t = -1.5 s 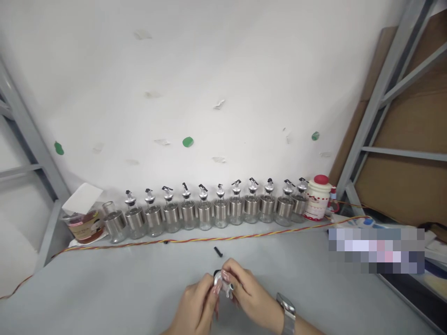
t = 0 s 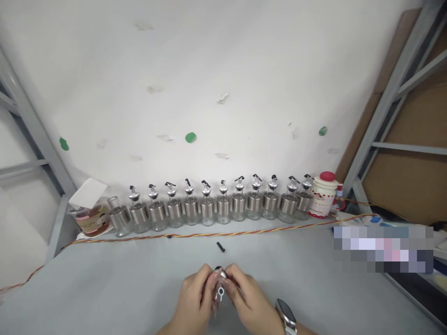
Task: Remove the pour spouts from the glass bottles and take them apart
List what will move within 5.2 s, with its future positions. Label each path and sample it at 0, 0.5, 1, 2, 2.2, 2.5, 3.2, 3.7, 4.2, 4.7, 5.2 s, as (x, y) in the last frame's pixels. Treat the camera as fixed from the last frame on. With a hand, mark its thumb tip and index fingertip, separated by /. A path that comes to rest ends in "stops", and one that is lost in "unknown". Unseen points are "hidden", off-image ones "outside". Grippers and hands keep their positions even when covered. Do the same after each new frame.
silver pour spout with black stopper: (220, 280) (220, 275) (223, 274) (224, 274) (224, 274) (223, 272) (210, 264) (208, 257) (216, 270) (224, 277) (223, 274)
left hand: (216, 274)/(215, 294) (216, 274)/(216, 280) (218, 280)/(215, 285) (217, 277)/(215, 282) (217, 279)/(216, 285) (215, 277)/(216, 288) (206, 248)/(218, 265) (204, 246)/(217, 251) (222, 273)/(210, 272) (216, 275)/(217, 286) (218, 274)/(215, 282)
right hand: (224, 280)/(228, 292) (227, 281)/(228, 284) (230, 276)/(228, 277) (230, 271)/(230, 281) (229, 271)/(229, 282) (229, 271)/(229, 281) (228, 271)/(222, 267) (229, 268)/(224, 261) (227, 278)/(222, 275) (231, 280)/(234, 284) (230, 277)/(231, 281)

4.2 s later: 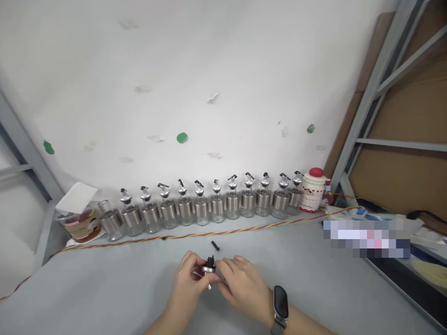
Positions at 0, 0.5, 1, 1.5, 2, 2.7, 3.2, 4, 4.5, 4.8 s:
silver pour spout with black stopper: (210, 269) (218, 275) (217, 272) (217, 272) (219, 276) (213, 264) (217, 271) (218, 275) (220, 262) (216, 269)
left hand: (216, 271)/(205, 271) (210, 273)/(212, 284) (212, 272)/(209, 281) (213, 272)/(211, 280) (217, 273)/(217, 280) (211, 258)/(217, 266) (214, 274)/(213, 284) (214, 274)/(212, 289) (220, 284)/(218, 252) (218, 281)/(217, 252)
right hand: (221, 276)/(216, 273) (225, 278)/(227, 281) (224, 275)/(225, 279) (223, 274)/(227, 280) (224, 279)/(234, 287) (220, 266)/(219, 267) (222, 269)/(223, 276) (221, 271)/(222, 280) (223, 251)/(228, 267) (218, 257)/(224, 274)

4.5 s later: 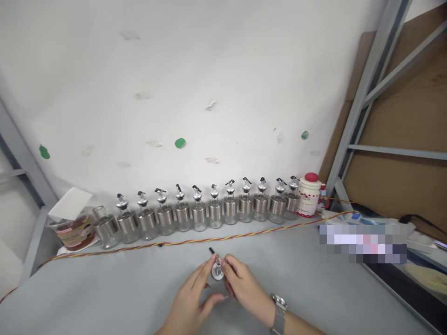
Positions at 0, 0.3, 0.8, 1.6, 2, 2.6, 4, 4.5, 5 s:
silver pour spout with black stopper: (218, 270) (214, 277) (201, 262) (200, 268) (196, 271) (204, 278) (211, 288) (182, 258) (156, 249)
black plastic spout lever: (212, 251) (212, 251) (212, 251) (219, 262) (217, 268) hidden (217, 285) (220, 268) (216, 269)
left hand: (217, 294)/(215, 259) (216, 290)/(215, 259) (205, 267)/(201, 251) (207, 265)/(207, 267) (207, 265)/(206, 265) (217, 275)/(211, 288) (221, 287)/(221, 291) (187, 261)/(184, 260) (153, 253)/(163, 246)
right hand: (220, 259)/(226, 275) (215, 265)/(222, 283) (222, 262)/(214, 254) (223, 270)/(220, 273) (223, 260)/(223, 261) (217, 269)/(220, 277) (220, 273)/(226, 287) (223, 261)/(231, 273) (220, 270)/(227, 278)

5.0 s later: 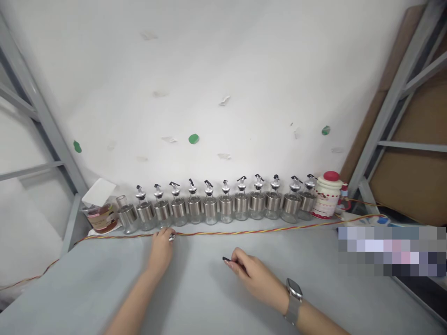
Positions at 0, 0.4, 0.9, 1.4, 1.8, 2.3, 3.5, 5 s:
silver pour spout with black stopper: (170, 237) (171, 238) (168, 240) (169, 242) (174, 242) (178, 237) (205, 266) (215, 275)
left hand: (168, 241)/(176, 235) (171, 241)/(176, 235) (170, 241)/(172, 236) (172, 245)/(173, 244) (175, 242)/(177, 242) (191, 234)/(188, 237) (222, 266)/(217, 259) (231, 288)/(226, 271)
right hand: (230, 261)/(237, 269) (230, 263)/(236, 271) (231, 263)/(235, 270) (231, 263)/(233, 270) (236, 255)/(234, 261) (237, 253)/(232, 252) (228, 269)/(222, 270) (224, 268)/(226, 273)

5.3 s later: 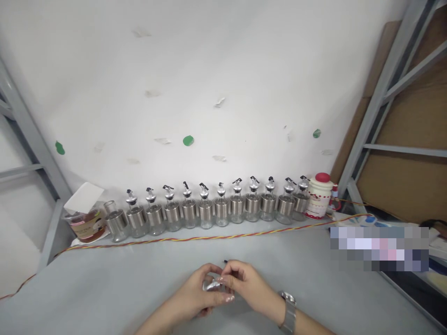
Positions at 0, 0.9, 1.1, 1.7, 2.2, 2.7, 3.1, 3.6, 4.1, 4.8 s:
silver pour spout with black stopper: (212, 284) (197, 262) (199, 264) (207, 274) (213, 282) (215, 278) (218, 274) (217, 273) (219, 276) (213, 279)
black plastic spout lever: (226, 262) (230, 264) (231, 260) (222, 264) (222, 278) (220, 276) (224, 275) (223, 276) (225, 278) (219, 276)
tiny black spout cap: hidden (203, 253) (205, 252) (215, 265) hidden hidden hidden hidden hidden hidden
left hand: (230, 293)/(224, 276) (213, 258)/(206, 256) (215, 260)/(206, 260) (224, 277)/(215, 274) (226, 281)/(224, 284) (223, 277)/(223, 285) (220, 272)/(219, 288) (216, 274)/(219, 286) (219, 274)/(222, 288) (222, 278)/(223, 284)
right hand: (220, 274)/(224, 282) (237, 266)/(235, 264) (237, 264)/(236, 266) (229, 262)/(232, 267) (230, 271)/(230, 274) (229, 271)/(230, 270) (228, 270)/(227, 268) (229, 275)/(225, 267) (230, 276)/(226, 268) (227, 270)/(227, 270)

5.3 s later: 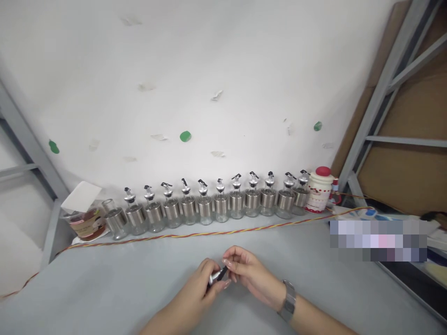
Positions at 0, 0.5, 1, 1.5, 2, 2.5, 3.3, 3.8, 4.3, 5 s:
silver pour spout with black stopper: (213, 278) (212, 277) (213, 277) (212, 276) (213, 280) (214, 283) (212, 275) (210, 276) (192, 271) (200, 258)
black plastic spout lever: (222, 273) (221, 272) (220, 273) (219, 272) (220, 277) (220, 281) (220, 269) (217, 272) (211, 260) (204, 246)
left hand: (225, 281)/(223, 280) (222, 274)/(223, 280) (222, 275)/(222, 279) (221, 274)/(220, 281) (223, 278)/(223, 282) (224, 283)/(224, 289) (220, 270)/(221, 281) (221, 274)/(218, 282) (202, 248)/(197, 268) (194, 237)/(207, 252)
right hand: (229, 263)/(227, 260) (229, 265)/(226, 260) (227, 267)/(226, 259) (227, 266)/(227, 259) (229, 271)/(239, 264) (228, 274)/(238, 265) (226, 263)/(233, 261) (225, 266)/(230, 282) (238, 244)/(234, 267) (232, 250)/(231, 275)

